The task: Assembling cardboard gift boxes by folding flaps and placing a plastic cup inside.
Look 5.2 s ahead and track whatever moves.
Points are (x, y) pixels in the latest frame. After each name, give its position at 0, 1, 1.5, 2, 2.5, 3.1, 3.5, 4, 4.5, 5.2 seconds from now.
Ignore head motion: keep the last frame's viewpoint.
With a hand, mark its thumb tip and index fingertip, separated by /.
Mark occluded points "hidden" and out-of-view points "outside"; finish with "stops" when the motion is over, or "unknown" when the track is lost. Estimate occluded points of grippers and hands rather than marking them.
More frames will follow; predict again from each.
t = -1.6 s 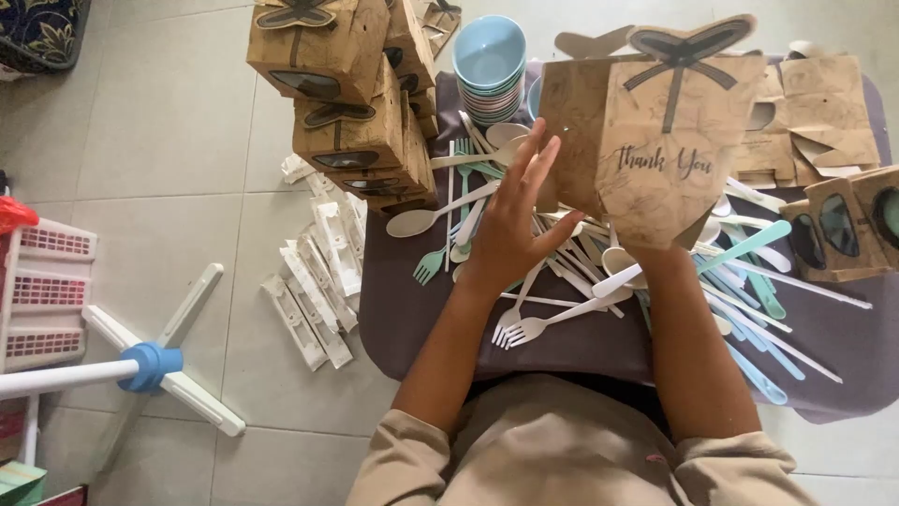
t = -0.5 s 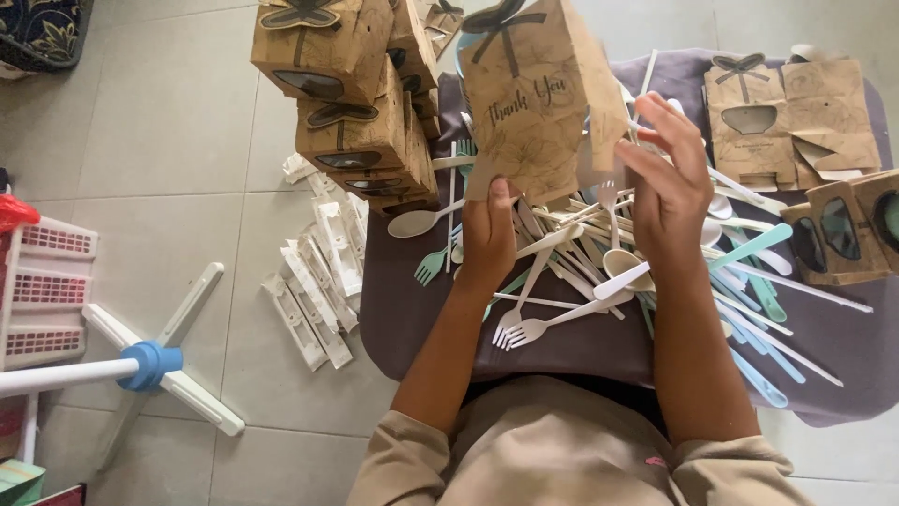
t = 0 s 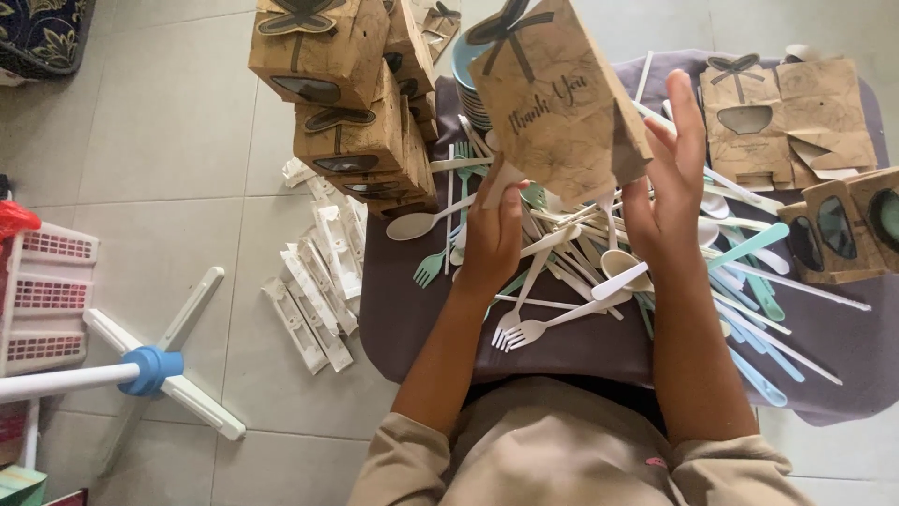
brown cardboard gift box: (559, 105) (591, 112) (610, 120) (621, 126) (580, 151) (550, 145) (540, 169) (531, 187) (552, 189) (554, 154)
left hand: (515, 197)/(524, 173) (538, 202)/(542, 154) (545, 208)/(554, 159) (577, 218)/(550, 145) (556, 213)/(484, 129) (521, 192)/(454, 132) (489, 177)/(482, 136) (477, 174)/(494, 135) (497, 188)/(490, 141) (551, 218)/(501, 154)
right hand: (627, 157)/(623, 108) (604, 151)/(667, 83) (644, 133)/(709, 79) (604, 177)/(648, 131) (577, 209)/(607, 153) (549, 259)/(562, 195) (536, 270)/(524, 212) (564, 220)/(581, 147) (566, 204)/(602, 145) (617, 192)/(634, 184)

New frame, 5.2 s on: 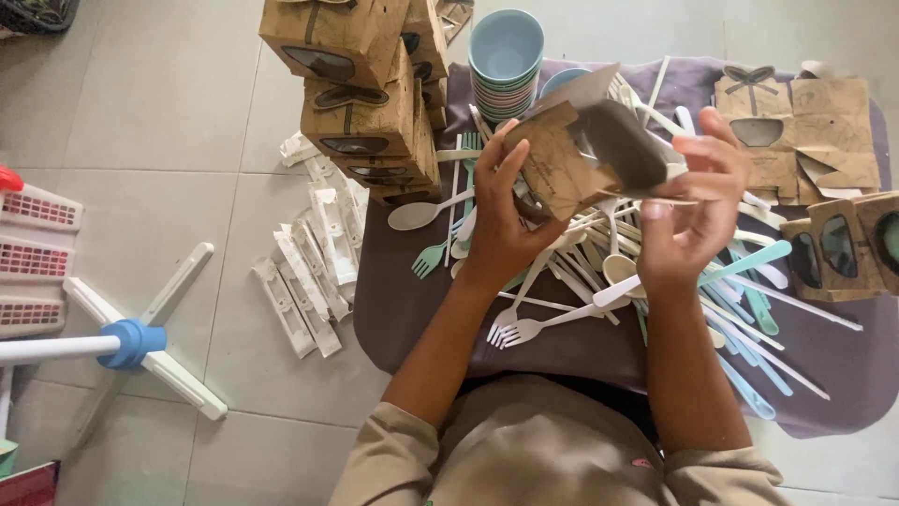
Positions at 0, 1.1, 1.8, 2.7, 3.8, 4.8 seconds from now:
brown cardboard gift box: (583, 148) (569, 150) (569, 159) (581, 161) (596, 164) (566, 146)
left hand: (570, 214)/(528, 144) (578, 208)/(563, 160) (594, 221)/(576, 175) (595, 226)/(570, 197) (608, 240)/(586, 203) (578, 220)/(475, 129)
right hand: (646, 191)/(666, 184) (631, 200)/(641, 184) (615, 182)/(627, 175) (617, 167)/(620, 156) (643, 170)/(650, 102) (633, 182)/(659, 144)

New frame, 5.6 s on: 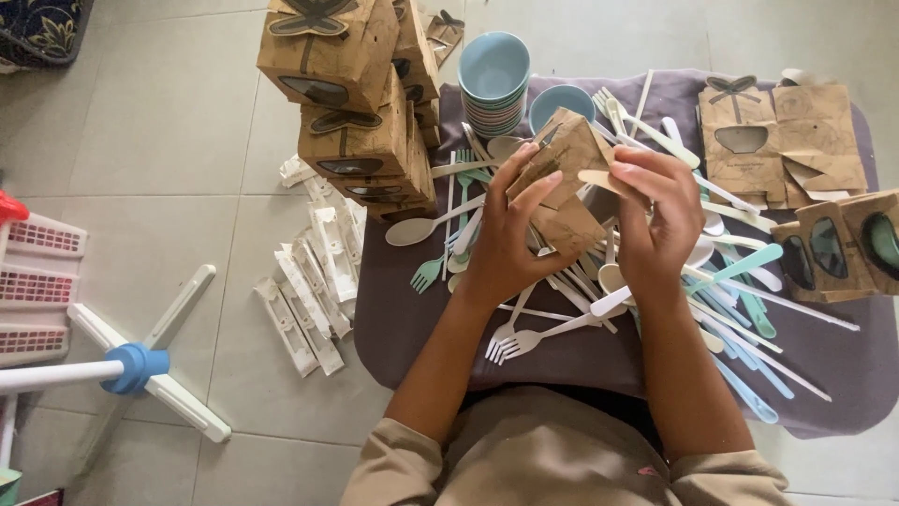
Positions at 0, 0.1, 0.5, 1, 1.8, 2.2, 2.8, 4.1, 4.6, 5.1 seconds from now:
brown cardboard gift box: (565, 183) (565, 184) (562, 179) (551, 164) (546, 153) (568, 160) (562, 158) (558, 164) (557, 154) (568, 127)
left hand: (587, 241)/(559, 173) (585, 239)/(559, 172) (581, 233)/(559, 172) (581, 224)/(535, 158) (569, 221)/(508, 137) (585, 223)/(551, 162) (583, 210)/(555, 163) (532, 196)/(490, 148) (517, 191)/(509, 159) (540, 198)/(550, 200)
right hand: (614, 176)/(617, 163) (614, 175)/(616, 165) (618, 175)/(601, 176) (601, 174)/(593, 169) (605, 173)/(594, 163) (632, 197)/(630, 164) (567, 212)/(585, 166) (551, 212)/(580, 169) (593, 189)/(622, 132) (588, 201)/(633, 144)

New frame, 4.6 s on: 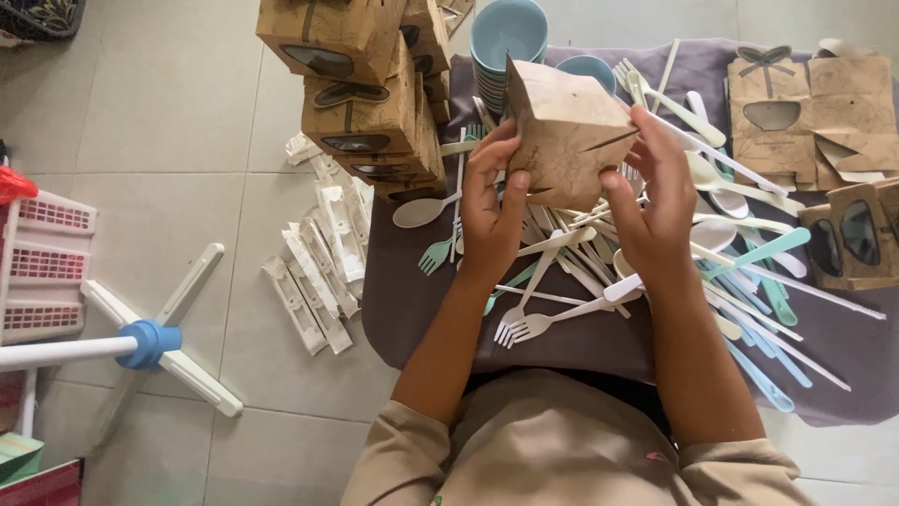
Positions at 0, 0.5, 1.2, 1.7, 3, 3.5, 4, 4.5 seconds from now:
brown cardboard gift box: (569, 134) (581, 105) (579, 153) (588, 150) (511, 128) (513, 128) (512, 136) (529, 127)
light blue plastic cup: (586, 73) (586, 73) (586, 73) (586, 73) (587, 76) (588, 81) (563, 126) (533, 137)
left hand: (526, 173)/(517, 139) (549, 181)/(560, 183) (493, 178)/(519, 139) (492, 160)/(483, 131) (453, 148)/(519, 121) (456, 151)/(516, 127) (467, 149)/(527, 129) (474, 144)/(534, 124)
right hand: (606, 171)/(639, 110) (601, 184)/(650, 123) (642, 177)/(633, 135) (689, 133)/(706, 115) (588, 118)/(575, 108) (598, 106)/(590, 89) (609, 162)/(603, 156) (584, 160)/(564, 143)

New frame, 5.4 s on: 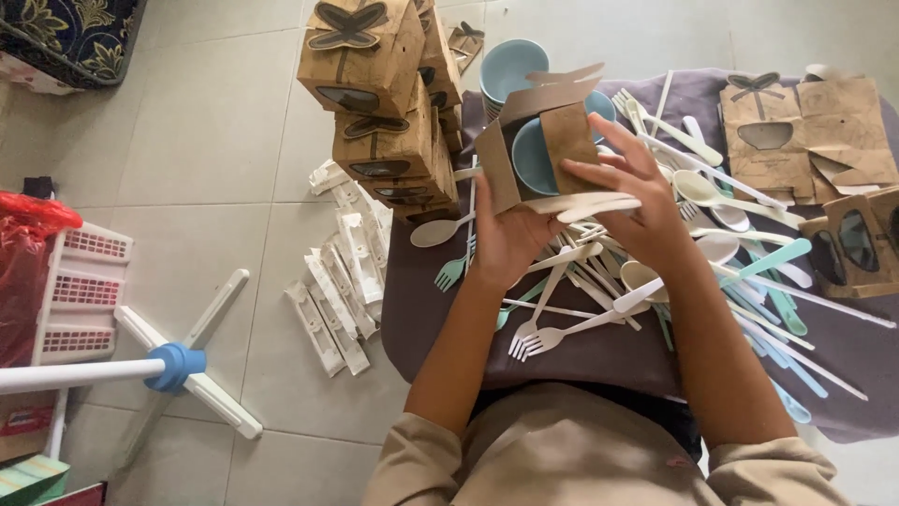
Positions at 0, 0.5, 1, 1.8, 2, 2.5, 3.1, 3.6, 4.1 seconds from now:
brown cardboard gift box: (545, 152) (548, 144) (558, 154) (573, 157) (575, 163) (574, 175) (571, 188) (576, 197) (583, 196)
left hand: (471, 176)/(539, 165) (510, 180)/(520, 149) (537, 195)/(518, 146) (543, 196)/(528, 144) (535, 188)/(524, 141) (525, 181)/(530, 147) (555, 200)/(547, 180) (570, 208)/(560, 200) (571, 213)/(566, 203)
right hand: (576, 198)/(566, 161) (582, 193)/(575, 175) (582, 196)/(588, 184) (588, 183)/(653, 109) (609, 180)/(630, 128) (607, 177)/(606, 151) (595, 178)/(591, 162) (600, 174)/(594, 168) (607, 174)/(605, 167)

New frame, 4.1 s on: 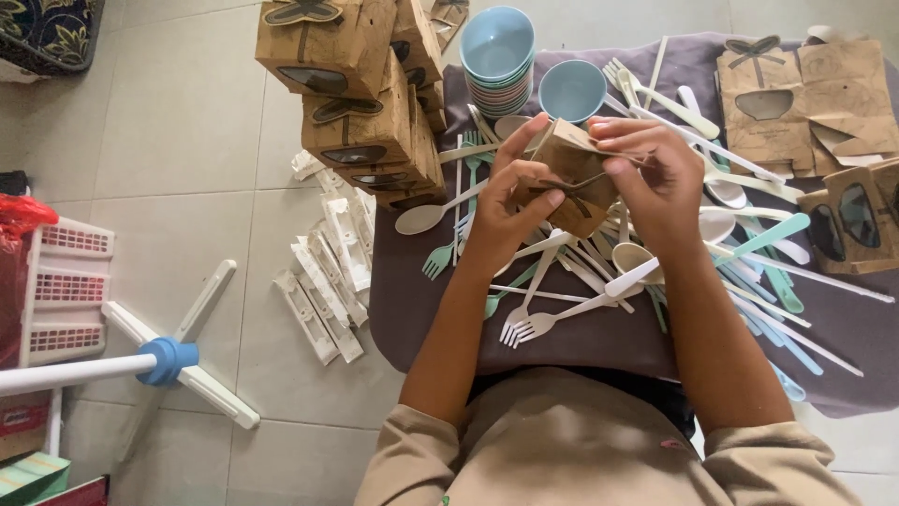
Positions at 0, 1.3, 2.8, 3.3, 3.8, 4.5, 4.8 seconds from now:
brown cardboard gift box: (576, 179) (553, 178) (560, 183) (559, 183) (559, 181) stops
left hand: (563, 197)/(558, 187) (512, 161)/(516, 154) (553, 183)/(545, 187) (549, 183)/(543, 187) (546, 181)/(540, 185) (539, 181)/(530, 188) (537, 181)/(529, 188)
right hand: (600, 154)/(599, 147) (589, 165)/(598, 165) (561, 172)/(572, 169) (564, 178)/(568, 173) (615, 175)/(567, 174) (570, 164)/(580, 143) (568, 171)/(583, 165)

